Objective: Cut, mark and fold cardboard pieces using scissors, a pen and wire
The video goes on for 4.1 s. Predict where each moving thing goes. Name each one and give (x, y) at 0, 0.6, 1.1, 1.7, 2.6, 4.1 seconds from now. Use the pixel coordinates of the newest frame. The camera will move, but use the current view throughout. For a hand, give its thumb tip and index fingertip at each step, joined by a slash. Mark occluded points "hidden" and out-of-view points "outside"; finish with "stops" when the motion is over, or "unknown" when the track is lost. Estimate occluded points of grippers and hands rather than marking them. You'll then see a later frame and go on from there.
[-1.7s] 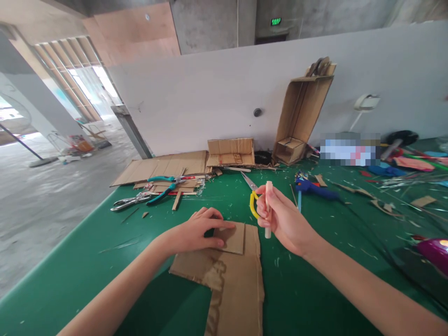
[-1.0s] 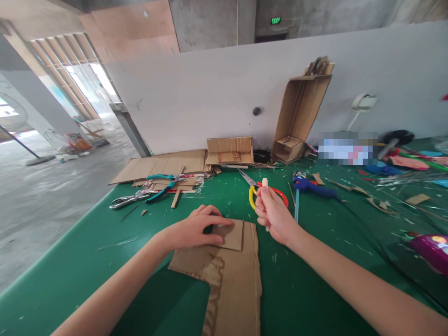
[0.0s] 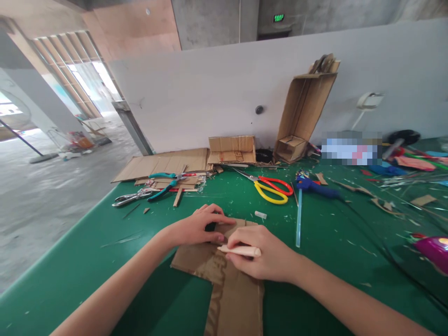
cream marker pen: (242, 251) (229, 260) (249, 265) (268, 251) (259, 212) (262, 211)
small cardboard square: (230, 230) (230, 229) (230, 233) (229, 234) (230, 234) (227, 243)
left hand: (225, 239)/(236, 224) (225, 238)/(237, 224) (225, 239)/(236, 224) (224, 240)/(237, 223) (226, 238)/(238, 224) (219, 248)/(232, 230)
right hand: (231, 257)/(228, 256) (220, 258)/(218, 256) (240, 260)/(243, 265) (260, 253)/(261, 260) (247, 205)/(253, 217) (262, 213)/(249, 207)

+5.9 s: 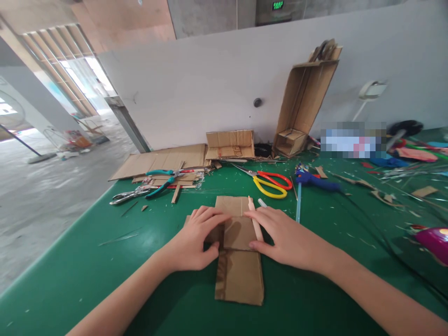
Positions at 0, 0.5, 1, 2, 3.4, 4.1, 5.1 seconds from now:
cream marker pen: (255, 221) (254, 223) (255, 222) (255, 218) (252, 203) (266, 199) (282, 239)
left hand: (212, 242)/(231, 219) (228, 249)/(232, 239) (229, 249)/(231, 238) (229, 245)/(234, 233) (229, 247)/(237, 231) (229, 248)/(237, 231) (230, 244)/(238, 231)
right hand: (251, 244)/(243, 215) (249, 248)/(242, 220) (250, 246)/(243, 220) (252, 241)/(243, 220) (238, 202)/(243, 215) (251, 197)/(260, 214) (261, 232)/(273, 244)

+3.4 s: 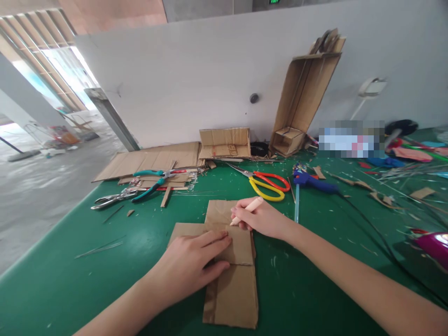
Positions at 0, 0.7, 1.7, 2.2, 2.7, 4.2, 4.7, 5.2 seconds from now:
cream marker pen: (248, 210) (263, 205) (282, 254) (284, 261) (240, 282) (201, 214) (198, 215) (219, 213)
small cardboard square: (236, 245) (236, 246) (236, 245) (235, 245) (236, 235) hidden hidden (244, 246)
left hand: (222, 260)/(231, 241) (222, 262)/(231, 241) (223, 258)/(232, 242) (211, 253)/(232, 243) (209, 251)/(235, 247) unknown
right hand: (232, 209)/(237, 223) (247, 204)/(257, 222) (258, 245)/(271, 259) (256, 255)/(264, 272) (221, 283)/(230, 279) (196, 229)/(215, 224) (190, 225)/(213, 227) unknown

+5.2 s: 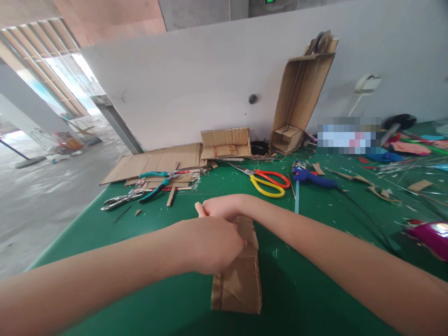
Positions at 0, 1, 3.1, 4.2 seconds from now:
cream marker pen: (223, 208) (273, 200) (265, 196) (258, 209)
small cardboard square: (247, 237) (241, 248) (202, 199) (244, 279)
left hand: (215, 250)/(218, 263) (229, 271)/(247, 252) (201, 207)/(212, 191) (251, 313)/(255, 264)

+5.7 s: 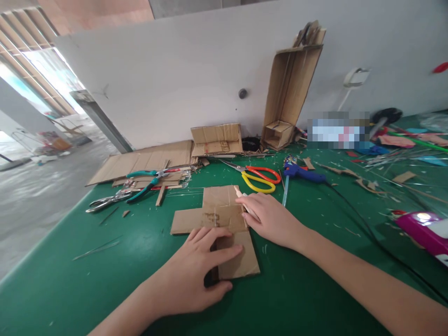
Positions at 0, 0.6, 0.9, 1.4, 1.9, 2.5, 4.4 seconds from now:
cream marker pen: (245, 204) (246, 204) (253, 208) (281, 231) (272, 235) (281, 246) (213, 191)
small cardboard square: (237, 257) (231, 257) (234, 255) (234, 246) (235, 247) (233, 248) (227, 251)
left hand: (222, 280)/(243, 250) (213, 279)/(232, 246) (223, 277)/(233, 246) (225, 264)/(234, 241) (226, 262)/(234, 237) (227, 262)/(232, 238) (229, 289)/(232, 249)
right hand: (246, 214)/(236, 204) (246, 214)/(237, 204) (253, 230)/(244, 192) (257, 222)/(254, 228) (252, 229)/(256, 237) (262, 255)/(269, 263) (200, 196)/(208, 202)

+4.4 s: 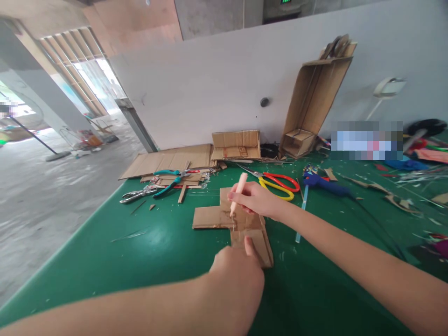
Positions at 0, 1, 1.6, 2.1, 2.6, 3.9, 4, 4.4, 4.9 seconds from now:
cream marker pen: (238, 193) (250, 212) (250, 215) (289, 195) (272, 201) (283, 210) (282, 210) (279, 213) (283, 216)
translucent pen cap: (272, 203) (272, 203) (272, 203) (272, 203) (272, 203) (242, 194) (241, 191) (244, 197) (249, 205)
small cardboard square: (257, 247) hidden (185, 210) (180, 215) stops
large notched cardboard sheet: (237, 221) (237, 221) (237, 221) (248, 216) (211, 170) (213, 188) stops
right hand: (227, 196)/(232, 202) (236, 221)/(243, 222) (238, 224)/(245, 229) (269, 194)/(273, 204) (269, 209)/(260, 195) (275, 206)/(262, 205) (274, 207)/(261, 204) (270, 213)/(259, 206) (273, 210)/(258, 211)

